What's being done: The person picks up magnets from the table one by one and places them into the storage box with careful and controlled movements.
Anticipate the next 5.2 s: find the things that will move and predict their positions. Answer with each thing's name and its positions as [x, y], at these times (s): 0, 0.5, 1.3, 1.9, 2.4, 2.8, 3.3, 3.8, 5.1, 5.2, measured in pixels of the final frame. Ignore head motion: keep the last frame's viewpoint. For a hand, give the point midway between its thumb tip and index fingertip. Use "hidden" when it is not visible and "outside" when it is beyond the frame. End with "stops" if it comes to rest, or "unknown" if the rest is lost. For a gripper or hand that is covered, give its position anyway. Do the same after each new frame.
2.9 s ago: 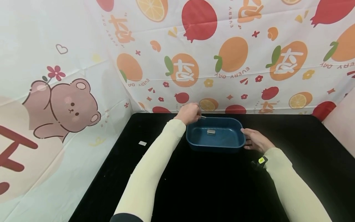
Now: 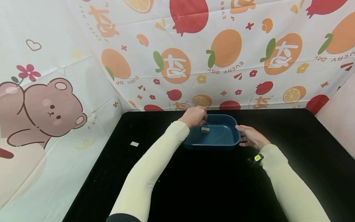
small silver rectangular magnet: [206, 123] [206, 126] [205, 131] stops
left hand: [197, 123] [197, 124] [193, 122] [183, 121] [170, 122] [156, 126] [140, 131] [120, 138] [121, 140] [121, 141]

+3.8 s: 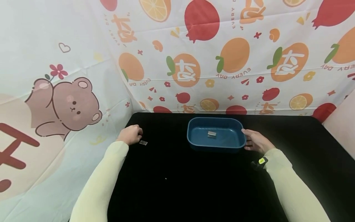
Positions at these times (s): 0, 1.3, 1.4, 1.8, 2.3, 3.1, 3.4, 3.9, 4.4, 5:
small silver rectangular magnet: [143, 142] [143, 142] [143, 142] [143, 143] [143, 143] [143, 141] [145, 139] [145, 138] [149, 131] [153, 129]
left hand: [131, 136] [131, 138] [132, 139] [130, 141] [131, 142] [130, 144] [131, 142] [132, 140] [136, 134] [141, 131]

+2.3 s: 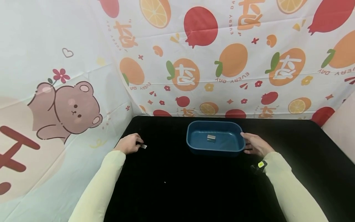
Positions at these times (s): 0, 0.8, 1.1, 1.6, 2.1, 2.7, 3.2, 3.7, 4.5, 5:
small silver rectangular magnet: [143, 146] [143, 144] [145, 142] [145, 141] [149, 134] [153, 132] [155, 132] [156, 132] [158, 130] [164, 129]
left hand: [131, 145] [130, 146] [131, 145] [132, 143] [136, 137] [141, 134] [143, 134] [143, 134] [146, 133] [152, 131]

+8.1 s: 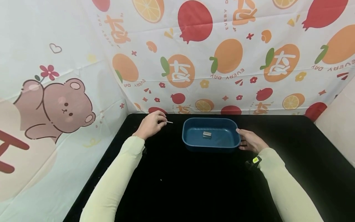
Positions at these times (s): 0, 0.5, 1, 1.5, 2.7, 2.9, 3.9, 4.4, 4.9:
small silver rectangular magnet: [170, 122] [171, 122] [173, 121] [174, 121] [178, 117] [178, 118] [179, 115] [180, 114] [184, 114]
left hand: [158, 124] [159, 123] [161, 123] [162, 123] [166, 119] [166, 119] [167, 116] [168, 114] [172, 114]

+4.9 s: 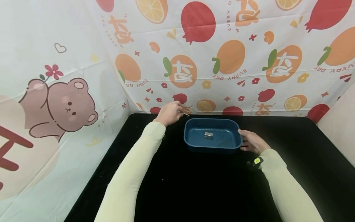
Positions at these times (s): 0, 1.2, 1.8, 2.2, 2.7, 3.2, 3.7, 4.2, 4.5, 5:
small silver rectangular magnet: [186, 114] [202, 117] [210, 116] [211, 117] [211, 119] [213, 122] [212, 123] [212, 125] [209, 129] [208, 130]
left hand: [174, 114] [190, 116] [198, 116] [199, 117] [200, 119] [201, 121] [201, 122] [201, 124] stops

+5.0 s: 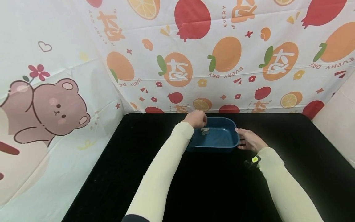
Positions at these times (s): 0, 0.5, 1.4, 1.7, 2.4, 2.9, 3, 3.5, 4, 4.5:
small silver rectangular magnet: [205, 129] [205, 129] [205, 129] [205, 129] [205, 129] [205, 129] [205, 129] [205, 129] [203, 127] [201, 121]
blue plastic storage box: [211, 134] [211, 134] [211, 134] [211, 134] [211, 134] [209, 134] [209, 134] [209, 133] [207, 131] [205, 126]
left hand: [197, 125] [197, 125] [176, 134] [166, 140] [166, 145] [165, 145] [164, 145] [165, 145] [166, 146] [163, 147]

